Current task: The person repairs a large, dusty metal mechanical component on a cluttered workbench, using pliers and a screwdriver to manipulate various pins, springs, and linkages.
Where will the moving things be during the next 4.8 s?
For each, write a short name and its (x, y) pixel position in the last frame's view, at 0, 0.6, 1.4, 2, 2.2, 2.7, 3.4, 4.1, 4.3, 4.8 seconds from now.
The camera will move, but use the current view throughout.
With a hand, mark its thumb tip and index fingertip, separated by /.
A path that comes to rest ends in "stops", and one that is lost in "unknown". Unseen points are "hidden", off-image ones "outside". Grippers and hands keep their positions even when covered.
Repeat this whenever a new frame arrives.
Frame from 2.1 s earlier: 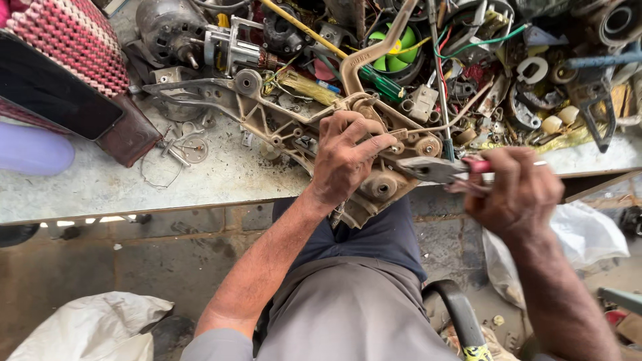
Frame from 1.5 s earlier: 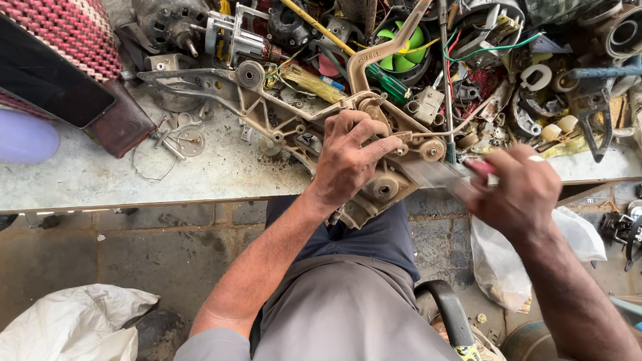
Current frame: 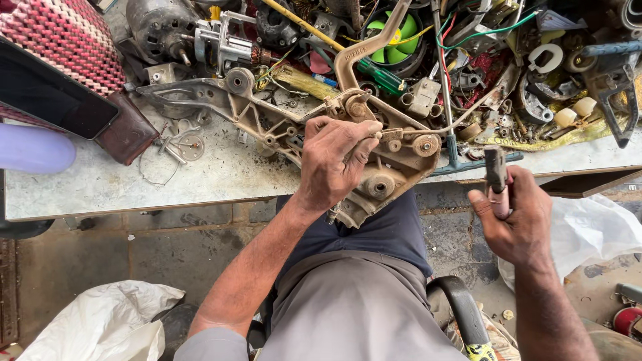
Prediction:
red-handled pliers: (498, 183) (473, 200) (443, 191) (413, 179) (420, 177) (451, 179) (428, 158) (452, 167) (446, 168) (455, 189)
dusty metal bracket assembly with pedal lever and linkage rod: (319, 142) (323, 145) (322, 139) (315, 141) (312, 141) (309, 136) (307, 134) (307, 133) (310, 135) (314, 136)
left hand: (376, 142)/(377, 123) (381, 145)/(393, 134) (386, 142)/(387, 101) (382, 143)/(377, 103) (385, 144)/(366, 82) (384, 144)/(352, 76) (385, 145)/(351, 77) (383, 141)/(373, 86) (378, 138)/(392, 126) (376, 142)/(385, 143)
right hand: (473, 191)/(496, 181) (456, 210)/(474, 195) (415, 238)/(434, 193) (416, 218)/(426, 187) (424, 210)/(436, 178) (442, 187)/(475, 155) (448, 165)/(474, 152) (446, 181)/(463, 159) (441, 208)/(434, 177) (439, 219)/(455, 181)

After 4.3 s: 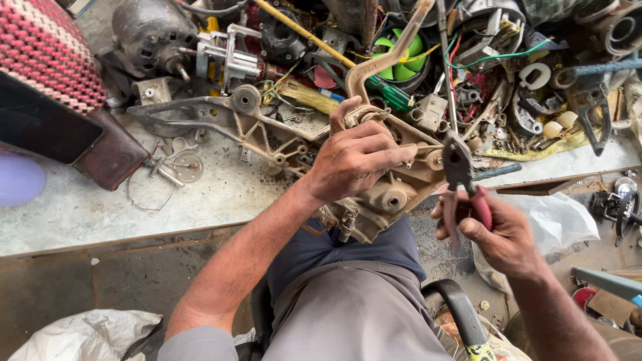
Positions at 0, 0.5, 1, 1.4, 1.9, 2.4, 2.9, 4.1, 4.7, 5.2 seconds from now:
red-handled pliers: (462, 187) (467, 205) (440, 181) (464, 184) (456, 165) (506, 184) (444, 167) (510, 146) (472, 158) (480, 124)
left hand: (397, 157)/(417, 147) (393, 161)/(406, 163) (391, 158)/(401, 159) (390, 159)/(401, 159) (389, 163)/(401, 159) (393, 168)/(400, 162) (395, 165)/(398, 159) (386, 150)/(388, 141) (377, 137)/(373, 130) (372, 133)/(367, 130)
right hand: (463, 226)/(448, 194) (452, 234)/(468, 198) (445, 190)/(468, 167) (466, 170)/(486, 154) (464, 144)/(471, 134) (472, 147)/(485, 142) (461, 156)/(476, 143) (493, 161)/(519, 154) (476, 154)/(491, 141) (469, 120)/(479, 111)

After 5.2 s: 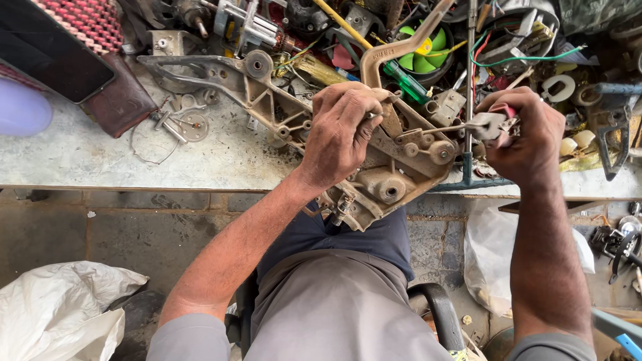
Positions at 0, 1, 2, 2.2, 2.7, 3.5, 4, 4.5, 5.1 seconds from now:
red-handled pliers: (496, 125) (493, 149) (484, 141) (480, 153) (462, 189) (445, 155) (528, 188) (482, 167) (505, 174)
left hand: (382, 117)/(377, 113) (386, 140)/(402, 138) (399, 137)/(410, 140) (396, 133)/(408, 140) (389, 134)/(407, 143) (392, 139)/(408, 146) (388, 135)/(405, 146) (391, 132)/(404, 146) (392, 139)/(403, 145)
right hand: (485, 121)/(497, 112) (481, 137)/(496, 126) (483, 133)/(491, 115) (497, 143)/(501, 126) (469, 189)/(497, 151) (475, 133)/(490, 124) (473, 137)/(497, 131) (471, 143)/(492, 135) (467, 137)/(487, 133)

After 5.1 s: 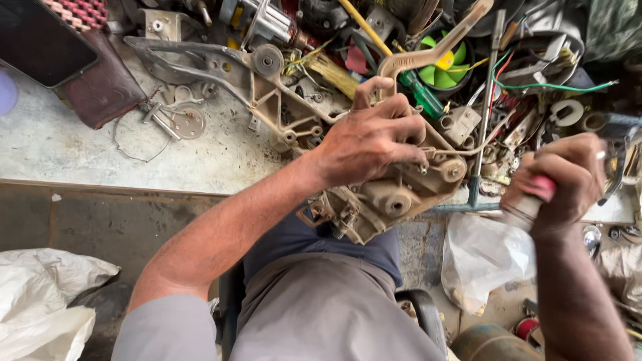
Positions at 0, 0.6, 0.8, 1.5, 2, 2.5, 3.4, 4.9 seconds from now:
red-handled pliers: (530, 201) (530, 190) (538, 182) (547, 144) (558, 148) (579, 117) (594, 137) (594, 137)
dusty metal bracket assembly with pedal lever and linkage rod: (337, 140) (342, 142) (343, 144) (351, 148) (362, 147) (367, 146) (363, 151) (369, 169)
left hand: (412, 151)/(422, 159) (407, 144)/(408, 134) (398, 149)/(399, 135) (419, 150)/(420, 150) (417, 154)/(419, 153) (414, 152)/(415, 154) (417, 159)/(415, 159) (398, 199)/(390, 198)
right hand: (490, 155)/(512, 153) (508, 189)/(532, 186) (523, 189)/(553, 187) (517, 164)/(556, 151) (515, 157)/(555, 140) (551, 128)/(561, 125) (532, 156)/(518, 157) (468, 250)/(462, 242)

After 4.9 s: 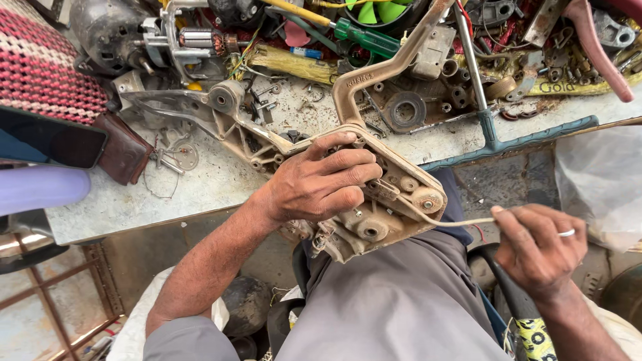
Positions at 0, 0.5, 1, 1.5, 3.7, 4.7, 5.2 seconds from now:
dusty metal bracket assembly with pedal lever and linkage rod: (316, 170) (312, 175) (312, 177) (312, 172) (303, 174) (303, 176) (314, 168)
T-handle wrench with blue grip: (481, 100) (481, 100) (481, 100) (479, 145) hidden hidden hidden
left hand: (361, 192)/(346, 195) (360, 188)/(353, 190) (363, 181)/(356, 182) (366, 184)/(363, 182) (367, 186)/(371, 179) (353, 186)/(340, 183) (237, 261)/(252, 266)
right hand: (511, 218)/(498, 210) (436, 262)/(439, 253) (507, 212)/(506, 209) (547, 112)/(543, 105) unknown

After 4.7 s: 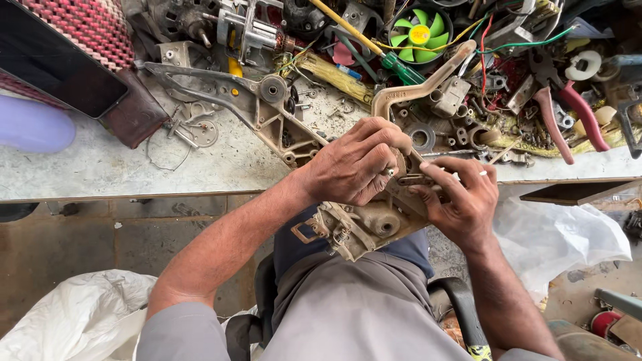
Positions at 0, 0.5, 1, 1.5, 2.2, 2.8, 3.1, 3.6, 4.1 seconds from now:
dusty metal bracket assembly with pedal lever and linkage rod: (336, 162) (335, 162) (335, 167) (337, 161) (322, 105) (321, 71) (315, 75) (308, 80) (307, 86)
left hand: (390, 173)/(390, 163) (253, 237)/(260, 248) (326, 247)/(326, 223) (349, 247)/(340, 223) (288, 193)/(284, 167) (264, 142)/(252, 109) (258, 145)/(218, 105) (359, 146)/(334, 110) (358, 136)/(338, 108)
right hand: (416, 187)/(424, 166) (415, 185)/(421, 174) (410, 184)/(420, 174) (414, 177)/(422, 168) (395, 143)/(400, 135) (391, 125)/(387, 117) (396, 127)/(397, 116) (425, 126)/(405, 122) (444, 125)/(432, 123)

